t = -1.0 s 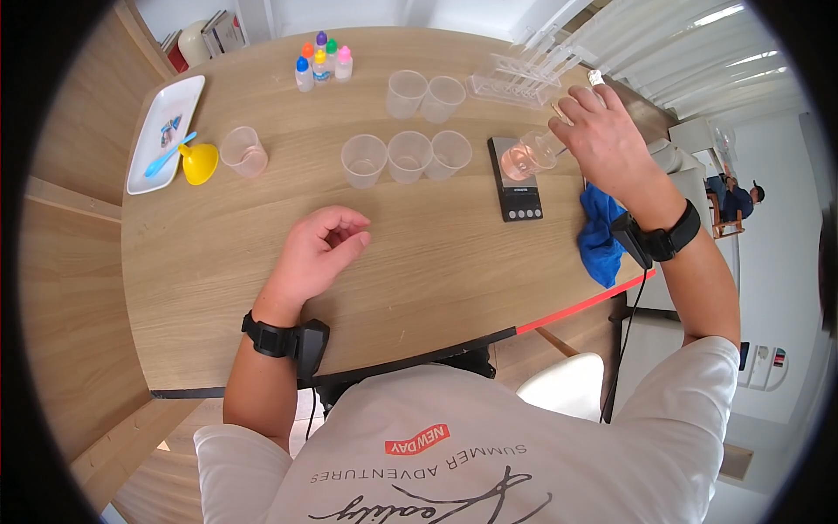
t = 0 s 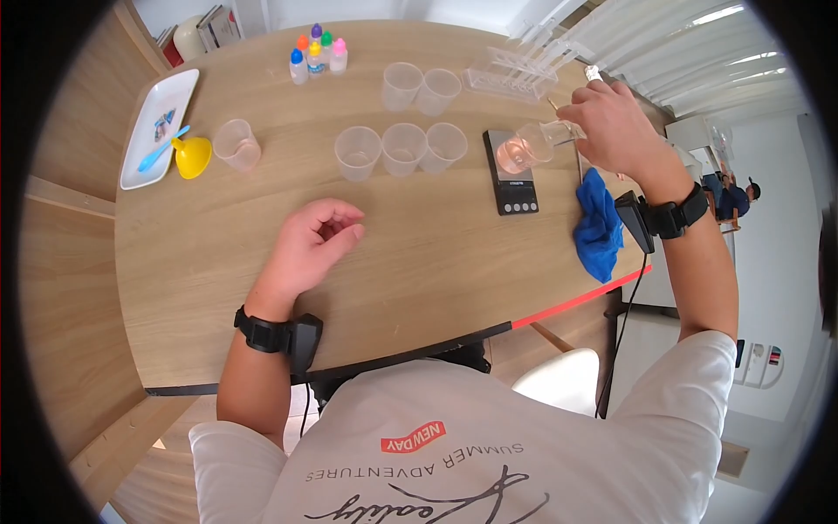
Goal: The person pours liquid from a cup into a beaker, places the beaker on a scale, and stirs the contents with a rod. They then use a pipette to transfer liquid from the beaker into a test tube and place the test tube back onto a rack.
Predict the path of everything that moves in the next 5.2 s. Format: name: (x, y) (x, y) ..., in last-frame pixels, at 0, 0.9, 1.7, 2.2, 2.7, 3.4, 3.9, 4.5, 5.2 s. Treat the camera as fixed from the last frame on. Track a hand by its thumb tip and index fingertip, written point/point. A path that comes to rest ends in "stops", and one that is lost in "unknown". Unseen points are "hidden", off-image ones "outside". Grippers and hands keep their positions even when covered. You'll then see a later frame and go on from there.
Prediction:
clear glass flask: (562, 132) (555, 137) (557, 134) (574, 133) (571, 164) stops
clear beaker of orange liquid: (522, 149) (522, 149) (522, 149) (522, 149) (522, 149) (522, 149) (524, 154) (417, 228) (413, 230)
right hand: (592, 134)/(568, 118) (582, 132)/(571, 129) (587, 130)/(564, 123) (579, 150)/(569, 122) (565, 163)/(578, 146) (527, 171)/(569, 137) (513, 157)/(553, 120) (408, 252)/(425, 180) (546, 40)/(548, 6)

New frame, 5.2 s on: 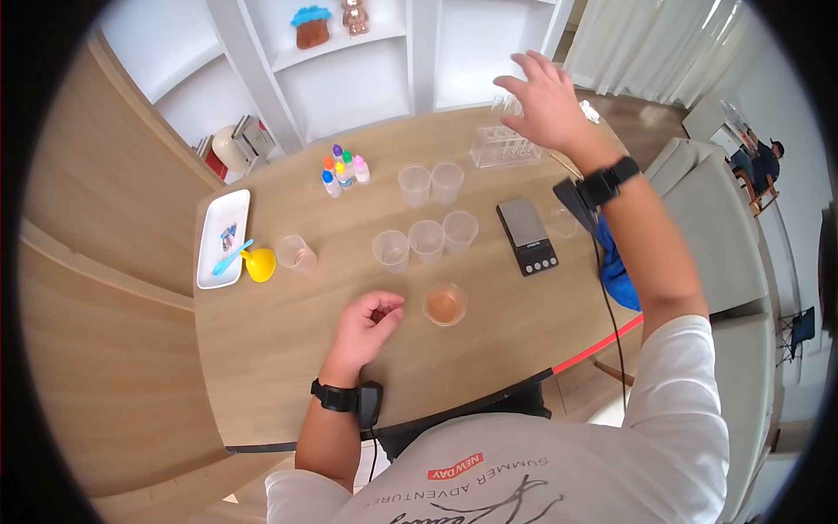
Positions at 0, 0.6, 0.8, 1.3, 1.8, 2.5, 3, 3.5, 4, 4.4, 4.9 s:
glass test tube: hidden (500, 111) (488, 87) (377, 309) (346, 346) (348, 361) (365, 327) (395, 314) (394, 316) (399, 318) (403, 314)
plastic pipette: hidden hidden hidden hidden hidden (540, 115) (565, 170) (465, 283) stops
left hand: (399, 312)/(401, 302) (399, 312)/(400, 302) (389, 312)/(388, 300) (383, 332)/(368, 304) (366, 350)/(357, 332) (364, 364)/(353, 351) (373, 337)/(367, 318) (395, 322)/(394, 304) (398, 325)/(399, 306) stops
right hand: (511, 113)/(501, 80) (504, 93)/(512, 86) (502, 66)/(515, 62) (385, 315)/(394, 299) (482, 167)/(488, 138) (549, 103)/(551, 102) (613, 149)/(607, 148) (480, 268)/(484, 261) (472, 287)/(473, 273) (476, 285)/(476, 276) (475, 285)/(476, 280)

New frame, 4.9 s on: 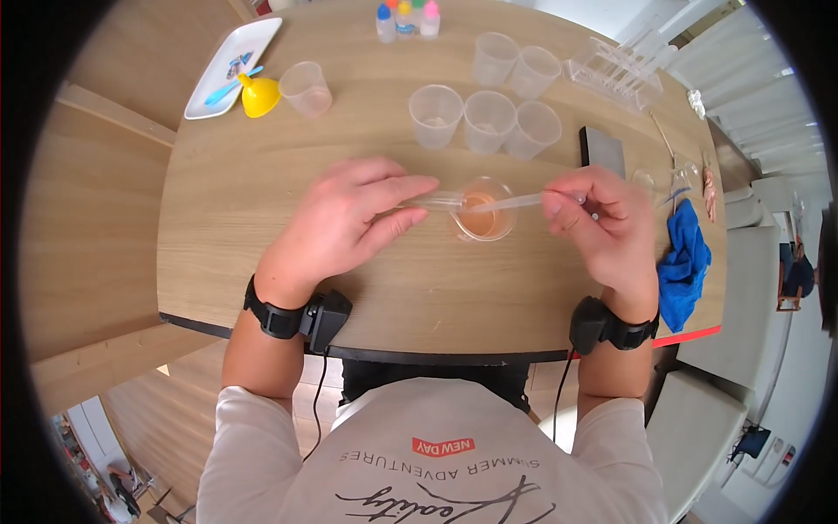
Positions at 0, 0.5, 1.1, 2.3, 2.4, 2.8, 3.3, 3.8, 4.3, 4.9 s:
plastic pipette: (526, 200) (529, 207) (527, 202) (529, 207) (529, 208) (528, 205) (534, 203) (528, 215) (527, 217) (536, 210)
right hand: (545, 200)/(549, 195) (545, 195)/(554, 192) (546, 198)/(551, 200) (551, 210)/(554, 207) (550, 207)/(552, 201) (550, 206)/(553, 200) (553, 206)/(559, 192) (552, 230)/(557, 211) (547, 230)/(553, 219) (560, 214)/(567, 199)

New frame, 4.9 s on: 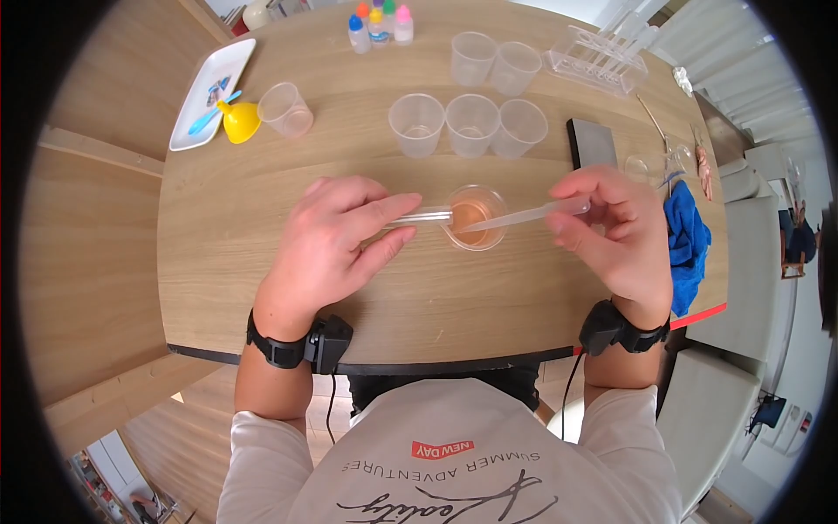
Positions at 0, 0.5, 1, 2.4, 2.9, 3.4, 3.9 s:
plastic pipette: (526, 215) (519, 216) (547, 182) (526, 215) (518, 209) stops
right hand: (551, 217)/(556, 201) (542, 220)/(546, 215) (595, 157)/(589, 153) (554, 206)/(562, 201) (537, 204)/(541, 205) (537, 201)/(541, 198) (535, 202)/(539, 190)

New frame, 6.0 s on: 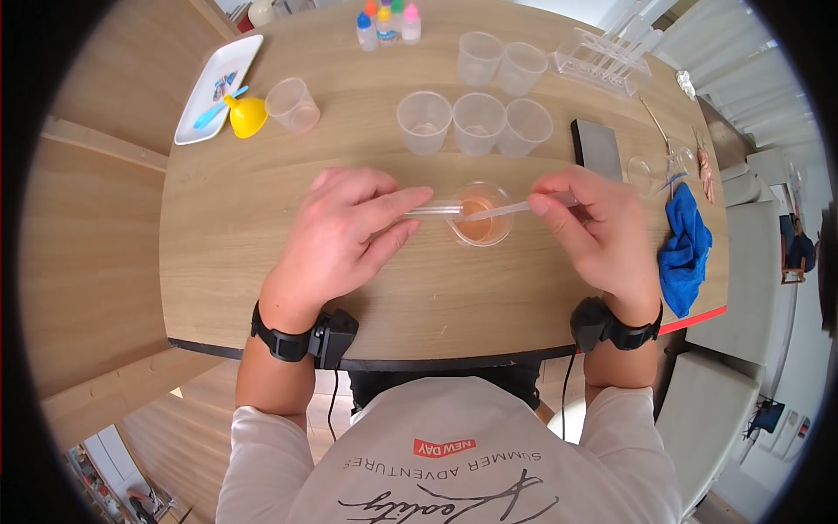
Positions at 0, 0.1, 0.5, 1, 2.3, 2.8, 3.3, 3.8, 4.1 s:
plastic pipette: (519, 207) (519, 208) (520, 215) (557, 185) (520, 214) (552, 193) (555, 189) (561, 201) (526, 212)
right hand: (536, 199)/(542, 197) (534, 202)/(541, 201) (535, 204)/(539, 207) (606, 157)/(595, 166) (536, 207)/(538, 203) (589, 169)/(583, 175) (605, 164)/(598, 170) (607, 187)/(608, 186) (546, 217)/(554, 201)

